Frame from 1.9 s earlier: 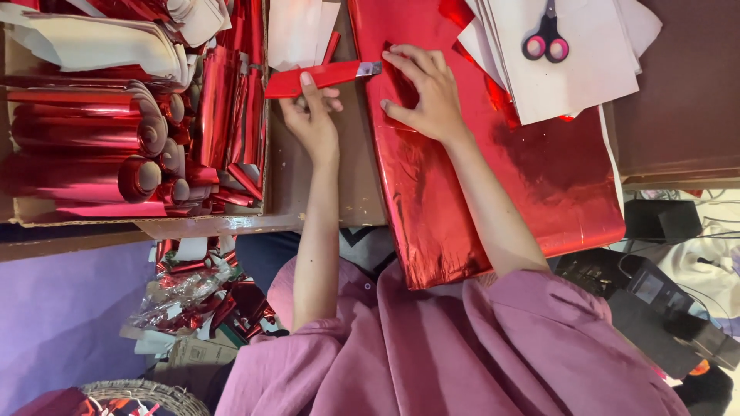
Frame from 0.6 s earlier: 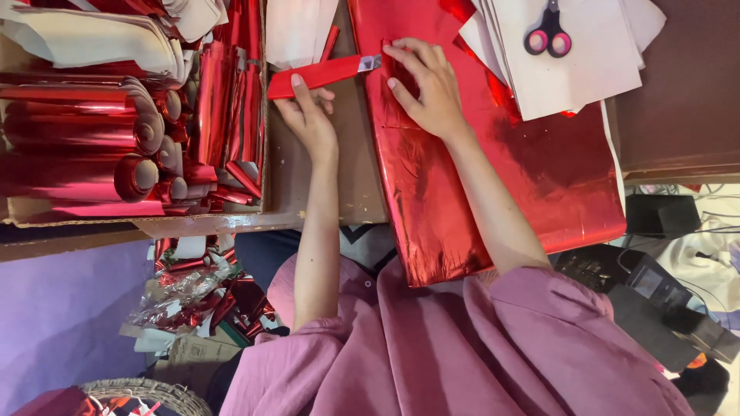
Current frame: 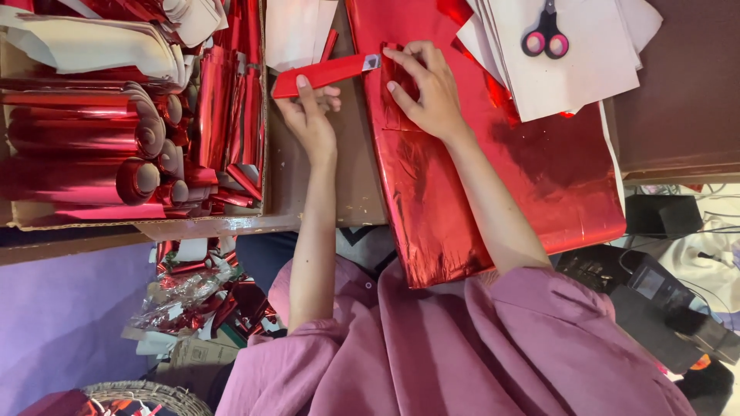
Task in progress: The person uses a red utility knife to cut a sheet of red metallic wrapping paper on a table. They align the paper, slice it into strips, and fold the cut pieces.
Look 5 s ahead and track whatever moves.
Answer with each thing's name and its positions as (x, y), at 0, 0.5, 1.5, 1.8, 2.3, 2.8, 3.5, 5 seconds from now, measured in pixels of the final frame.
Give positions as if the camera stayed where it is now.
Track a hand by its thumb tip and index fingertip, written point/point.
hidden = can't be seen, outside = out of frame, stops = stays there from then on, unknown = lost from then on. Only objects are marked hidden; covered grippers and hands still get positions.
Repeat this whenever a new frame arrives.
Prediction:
red utility knife: (326, 73) (323, 70) (309, 73) (321, 90) (322, 99) (304, 103) (352, 71) (463, 2)
small red foil piece: (399, 92) (398, 93) (412, 92) (412, 91) (302, 26) stops
stack of white-backed sheets: (561, 52) (561, 52) (561, 52) (561, 52) (561, 52) (561, 52) (574, 11) (561, 27)
left hand: (300, 81)/(302, 77) (296, 82)/(295, 79) (292, 89)/(289, 88) (307, 97)/(302, 93) (321, 100)/(321, 92) (322, 99)/(320, 92) (359, 92)/(348, 81) (376, 110)/(331, 57)
right hand: (390, 82)/(387, 51) (388, 81)/(386, 51) (396, 100)/(403, 44) (406, 81)/(427, 61) (299, 22)/outside (292, 9)/outside (527, 23)/(543, 33) (423, 116)/(423, 112)

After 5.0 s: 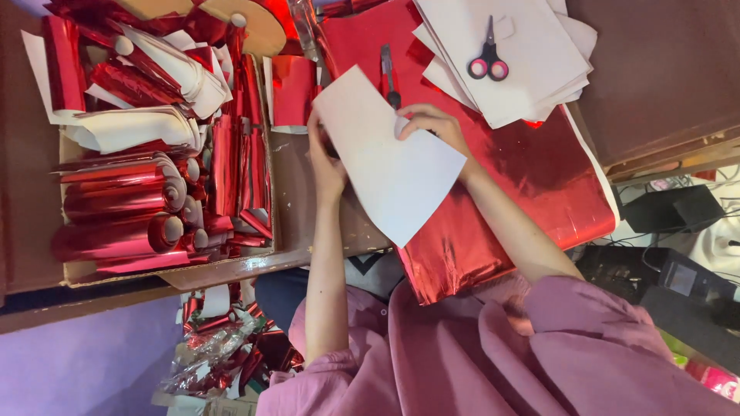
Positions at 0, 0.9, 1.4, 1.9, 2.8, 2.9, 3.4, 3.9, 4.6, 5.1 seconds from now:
white-backed red foil sheet: (387, 156) (393, 93) (385, 84) (381, 96) (382, 99) (382, 98) (382, 98) (398, 92) (411, 87) (420, 94)
left hand: (363, 145)/(319, 107) (343, 132)/(336, 122) (370, 146)/(354, 129) (355, 137)/(324, 111) (351, 133)/(350, 136) (350, 134)/(350, 139) (351, 133)/(351, 138) (367, 136)/(312, 98) (408, 117)/(400, 132) (426, 115)/(407, 120)
right hand: (403, 143)/(402, 139) (418, 116)/(422, 111) (420, 120)/(436, 122) (419, 121)/(429, 110) (423, 111)/(430, 115) (423, 111)/(431, 115) (422, 113)/(431, 117) (432, 108)/(439, 111) (437, 106)/(442, 106) (414, 135)/(432, 101)

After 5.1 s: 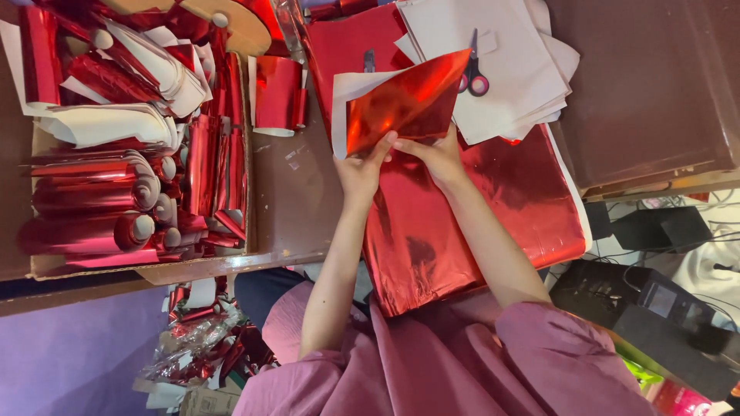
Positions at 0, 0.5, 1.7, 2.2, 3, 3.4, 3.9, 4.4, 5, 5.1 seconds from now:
red utility knife: (370, 64) (370, 64) (370, 64) (370, 64) (370, 64) (374, 100) (317, 124) (318, 149) (315, 146) (310, 145)
white-backed red foil sheet: (395, 106) (388, 104) (378, 96) (383, 86) (397, 80) (410, 80) (398, 100) (395, 100) (384, 97) (385, 99)
left hand: (398, 129)/(380, 133) (387, 128)/(372, 129) (360, 135)/(350, 149) (335, 123)/(330, 133) (304, 94)/(320, 88) (384, 136)/(369, 122) (268, 148)/(277, 138) (253, 152)/(268, 150) (259, 152)/(277, 146) (259, 151)/(274, 145)
right hand: (390, 146)/(409, 113) (399, 136)/(406, 123) (393, 139)/(404, 139) (397, 135)/(406, 133) (419, 108)/(494, 70) (417, 124)/(422, 97) (407, 152)/(402, 125) (398, 140)/(393, 129) (378, 116)/(391, 126) (377, 127)/(389, 134)

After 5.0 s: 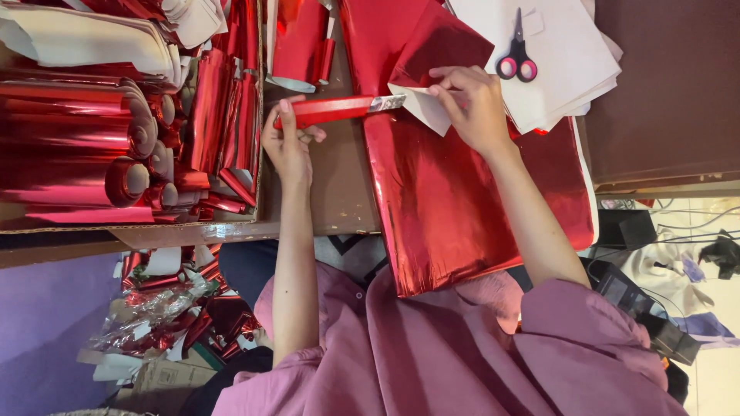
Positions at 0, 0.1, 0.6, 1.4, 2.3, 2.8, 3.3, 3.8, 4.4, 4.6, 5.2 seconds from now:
red utility knife: (341, 109) (336, 107) (319, 104) (316, 85) (306, 87) (305, 89) (296, 95) (305, 94) (303, 88) (304, 87) (308, 95)
white-backed red foil sheet: (439, 64) (438, 66) (427, 72) (426, 72) (423, 71) (424, 73) (422, 74) (426, 74) (423, 75) (421, 76) (420, 85)
left hand: (285, 106)/(303, 103) (286, 105)/(300, 101) (298, 103)/(289, 99) (325, 79)/(296, 72) (307, 81)/(305, 90) (303, 80)/(301, 84) (282, 88)/(284, 89) (296, 85)/(298, 89) (298, 81)/(299, 83) (302, 78)/(303, 83) (325, 81)/(313, 82)
right hand: (429, 84)/(439, 98) (423, 96)/(433, 106) (394, 89)/(389, 79) (385, 102)/(387, 64) (386, 101)/(386, 65) (381, 105)/(381, 68) (383, 105)/(382, 67) (390, 100)/(383, 68) (386, 100)/(380, 69) stops

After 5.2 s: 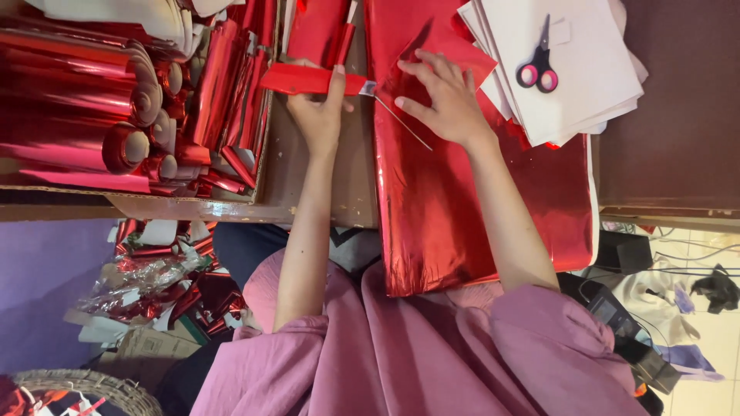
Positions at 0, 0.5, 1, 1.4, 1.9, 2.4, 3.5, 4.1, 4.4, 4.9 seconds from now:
white-backed red foil sheet: (436, 83) (433, 85) (430, 84) (429, 85) (428, 86) (427, 85) (425, 88) stops
left hand: (340, 68)/(327, 68) (328, 66)/(324, 73) (320, 64)/(318, 70) (326, 63)/(330, 71) (315, 64)/(316, 67) (326, 63)/(333, 74) (321, 61)/(319, 66) (323, 64)/(321, 66) (338, 66)/(335, 74) (337, 66)/(336, 72)
right hand: (397, 99)/(400, 66) (384, 94)/(409, 44) (383, 97)/(405, 47) (382, 99)/(408, 48) (381, 100)/(406, 48) (381, 102)/(405, 49) (380, 106)/(402, 51) (379, 108)/(401, 52) (379, 110)/(399, 53) (376, 115)/(394, 56)

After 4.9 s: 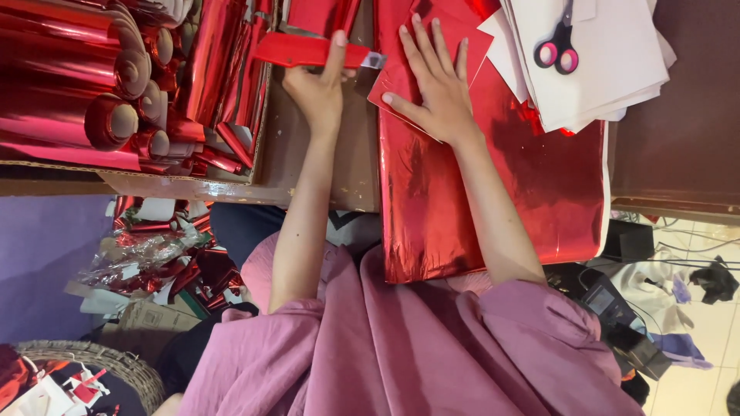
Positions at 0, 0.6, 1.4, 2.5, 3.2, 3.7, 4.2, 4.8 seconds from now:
left hand: (340, 38)/(338, 45) (349, 42)/(348, 56) (340, 40)/(340, 49) (343, 37)/(340, 46) (319, 38)/(319, 21) (322, 39)/(316, 34) (327, 35)/(326, 33) (332, 37)/(324, 26)
right hand: (381, 94)/(402, 28) (380, 99)/(397, 32) (379, 102)/(396, 33) (379, 106)/(395, 36) (402, 76)/(400, 34) (385, 80)/(415, 19) (386, 84)/(409, 21) (382, 80)/(403, 20)

